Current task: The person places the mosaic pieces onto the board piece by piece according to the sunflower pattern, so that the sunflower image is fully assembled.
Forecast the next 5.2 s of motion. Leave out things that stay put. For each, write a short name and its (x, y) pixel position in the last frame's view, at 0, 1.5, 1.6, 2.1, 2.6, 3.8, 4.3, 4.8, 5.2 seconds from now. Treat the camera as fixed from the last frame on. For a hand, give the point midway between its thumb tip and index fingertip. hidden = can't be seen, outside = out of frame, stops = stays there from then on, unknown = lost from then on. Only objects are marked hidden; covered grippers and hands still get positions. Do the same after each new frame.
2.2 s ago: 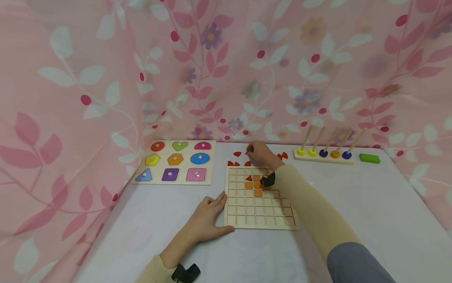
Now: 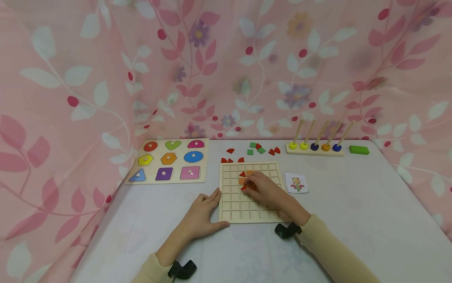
right hand: (242, 190) (244, 191) (244, 190) (244, 190) (243, 191) (246, 153) (235, 152) (228, 159) (227, 159)

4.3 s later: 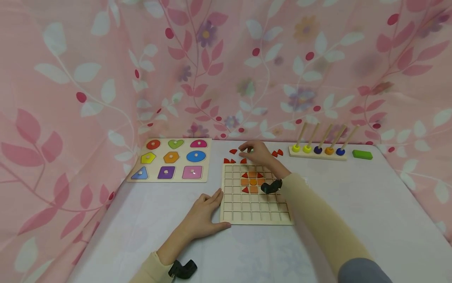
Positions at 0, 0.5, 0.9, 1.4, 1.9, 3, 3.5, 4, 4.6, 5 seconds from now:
red wedge mosaic piece: (232, 161) (232, 161) (232, 160) (230, 160) (231, 159) (257, 183) (263, 186) stops
right hand: (238, 153) (231, 160) (230, 159) (229, 160) (230, 159) (255, 185) (261, 189) stops

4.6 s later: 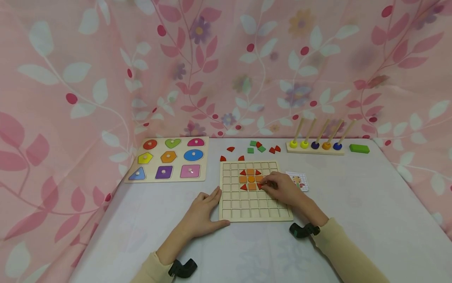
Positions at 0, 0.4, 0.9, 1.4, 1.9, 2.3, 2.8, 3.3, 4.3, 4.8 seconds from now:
right hand: (260, 187) (260, 187) (260, 186) (248, 187) (243, 188) (244, 188) (243, 188) (245, 187) (269, 148) (264, 149)

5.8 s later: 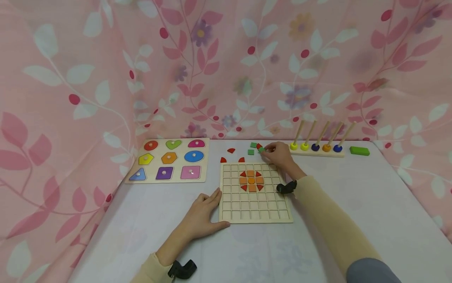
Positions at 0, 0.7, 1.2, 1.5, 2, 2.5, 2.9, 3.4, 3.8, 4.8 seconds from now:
green square mosaic piece: (262, 149) (256, 188) (256, 198) stops
right hand: (262, 152) (257, 191) (256, 201) (254, 200) (254, 199) (253, 199) (256, 191) (256, 156) (252, 154) (250, 153)

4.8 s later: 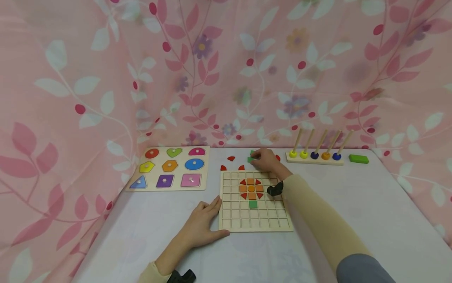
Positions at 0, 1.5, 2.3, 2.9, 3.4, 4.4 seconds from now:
green square mosaic piece: (251, 160) (258, 206) (255, 212) stops
right hand: (249, 160) (254, 210) (253, 216) (254, 216) (254, 214) (255, 151)

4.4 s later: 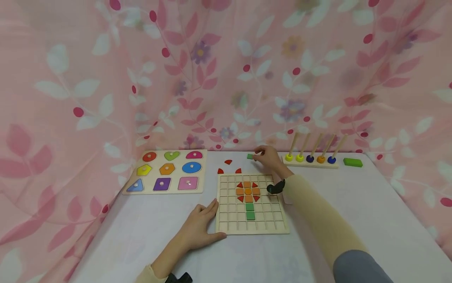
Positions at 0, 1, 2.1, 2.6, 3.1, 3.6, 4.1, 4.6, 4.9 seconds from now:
green square mosaic piece: (250, 156) (251, 156) (250, 199) (254, 228) stops
right hand: (252, 154) (250, 157) (250, 202) (252, 230) stops

